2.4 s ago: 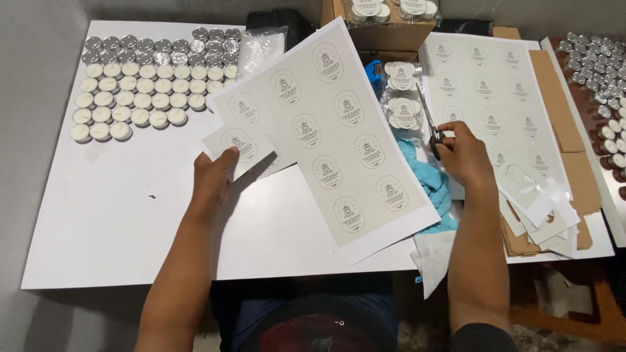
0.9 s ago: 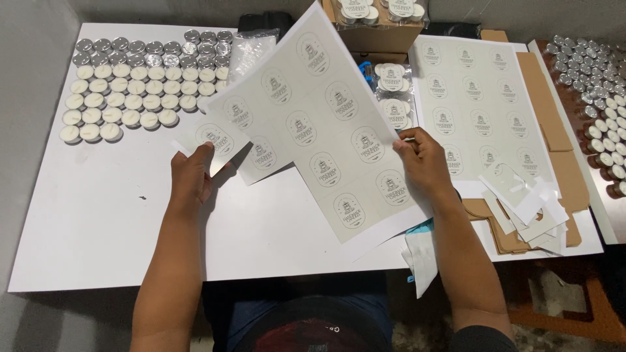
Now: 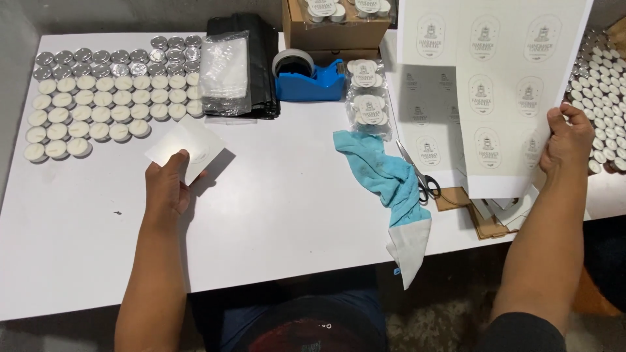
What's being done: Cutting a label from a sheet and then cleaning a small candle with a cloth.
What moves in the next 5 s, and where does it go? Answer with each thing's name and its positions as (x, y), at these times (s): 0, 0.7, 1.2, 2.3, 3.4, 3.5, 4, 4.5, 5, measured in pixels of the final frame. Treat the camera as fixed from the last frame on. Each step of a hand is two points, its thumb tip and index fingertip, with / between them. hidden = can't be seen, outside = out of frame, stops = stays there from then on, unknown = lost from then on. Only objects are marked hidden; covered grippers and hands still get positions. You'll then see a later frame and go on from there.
black-handled scissors: (423, 179) (423, 179) (423, 179) (425, 181) (332, 175) (310, 171) (293, 176) (286, 183) (288, 184)
large printed label sheet: (489, 83) (462, 115) (443, 113) stops
small single label piece: (186, 150) (190, 152) (196, 153) (238, 162) (232, 158) (231, 155) (231, 142) (245, 148) (245, 149)
left hand: (185, 151)/(174, 165) (187, 152)/(176, 166) (190, 168)/(193, 149) (227, 168)/(230, 158) (230, 168)/(228, 160) (230, 166)/(227, 159) (229, 157)/(224, 151) (241, 162)/(237, 155) (241, 161)/(237, 155)
right hand: (549, 108)/(559, 108) (512, 131)/(515, 129) (405, 112)/(405, 105) (428, 194)/(431, 174) (333, 197)/(330, 174) (308, 191)/(307, 171) (294, 189)/(290, 181) (284, 200)/(283, 188) (286, 199)/(283, 185)

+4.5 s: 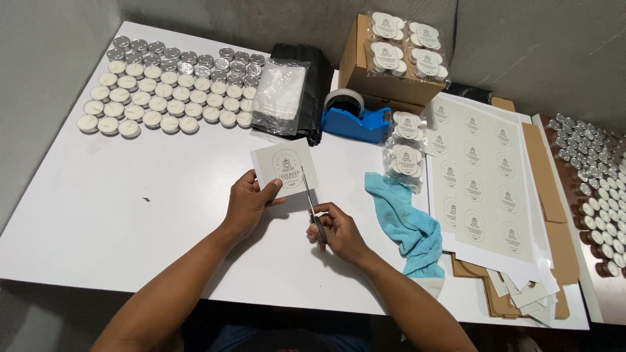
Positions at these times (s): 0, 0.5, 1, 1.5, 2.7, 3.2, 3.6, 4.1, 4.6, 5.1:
left hand: (280, 180)/(275, 172) (281, 180)/(276, 172) (282, 182)/(279, 176) (282, 181)/(278, 176) (286, 185)/(281, 180) (285, 185)/(280, 180) (285, 185)/(280, 181) (287, 188)/(283, 183) stops

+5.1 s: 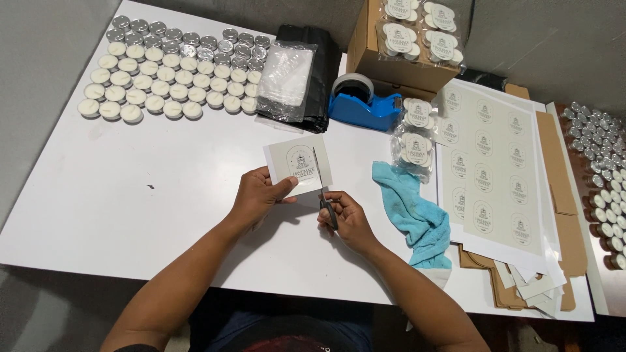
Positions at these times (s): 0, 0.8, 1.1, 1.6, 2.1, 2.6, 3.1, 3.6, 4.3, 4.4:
small single label piece: (299, 165) (299, 166) (299, 166) (298, 166) (300, 168) (306, 174) (307, 177) stops
left hand: (298, 179)/(293, 173) (297, 179)/(292, 174) (296, 179)/(292, 173) (296, 180)/(292, 173) (297, 182)/(293, 172) (305, 189)/(302, 178) (302, 190)/(299, 181) (301, 194)/(299, 184) stops
right hand: (320, 211)/(321, 199) (319, 213)/(321, 199) (319, 212)/(321, 199) (319, 212)/(322, 199) (319, 215)/(326, 188) stops

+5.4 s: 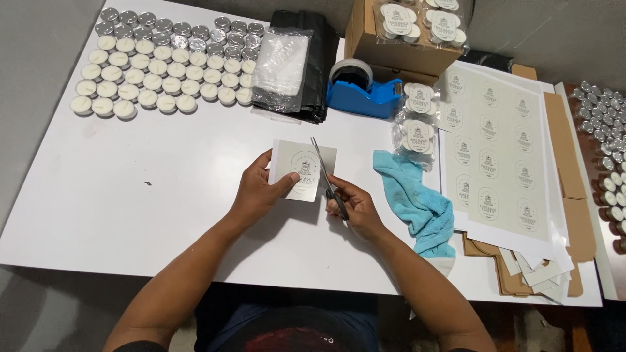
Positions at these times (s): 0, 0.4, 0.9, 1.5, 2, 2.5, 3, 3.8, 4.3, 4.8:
black-handled scissors: (329, 183) (328, 184) (327, 186) (326, 186) (327, 182) (326, 185) (325, 186) (332, 183) (340, 176) (337, 179)
small single label piece: (302, 170) (301, 171) (299, 171) (296, 172) (298, 161) (297, 164) (294, 166) (299, 161) (310, 152) (304, 155)
left hand: (299, 175)/(287, 152) (299, 176)/(284, 147) (296, 180)/(282, 146) (294, 182)/(280, 146) (292, 166)/(292, 160) (301, 169)/(291, 175) (299, 171)/(288, 171) (307, 168)/(293, 166) (317, 162)/(304, 155) (311, 161)/(301, 157)
right hand: (327, 203)/(327, 176) (327, 204)/(327, 179) (328, 205)/(326, 181) (328, 205)/(324, 183) (325, 202)/(325, 177) (326, 204)/(323, 178) (325, 205)/(323, 181) (334, 201)/(330, 178) (342, 193)/(337, 170) (339, 196)/(333, 173)

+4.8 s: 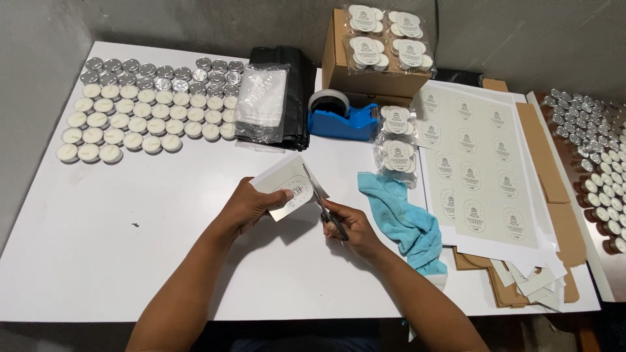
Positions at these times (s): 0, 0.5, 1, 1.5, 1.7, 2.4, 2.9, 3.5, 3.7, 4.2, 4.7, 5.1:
left hand: (295, 194)/(286, 189) (294, 195)/(285, 190) (293, 198)/(284, 191) (289, 200)/(282, 192) (286, 205)/(281, 196) (283, 205)/(278, 198) (300, 188)/(297, 196) (297, 191)/(295, 197) (296, 191)/(294, 197) (294, 194)/(292, 199) (292, 197)/(290, 198) (288, 199)/(285, 200)

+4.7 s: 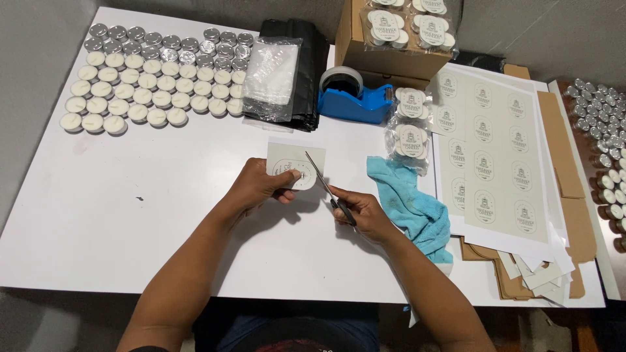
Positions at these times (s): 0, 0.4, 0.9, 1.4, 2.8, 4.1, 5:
small single label piece: (295, 167) (294, 168) (298, 159) (300, 155) (299, 160) stops
left hand: (299, 176)/(296, 177) (295, 178)/(292, 179) (291, 161)/(291, 170) (301, 167)/(301, 179) (297, 174)/(298, 177) (295, 179)/(295, 180) (299, 167)/(299, 173)

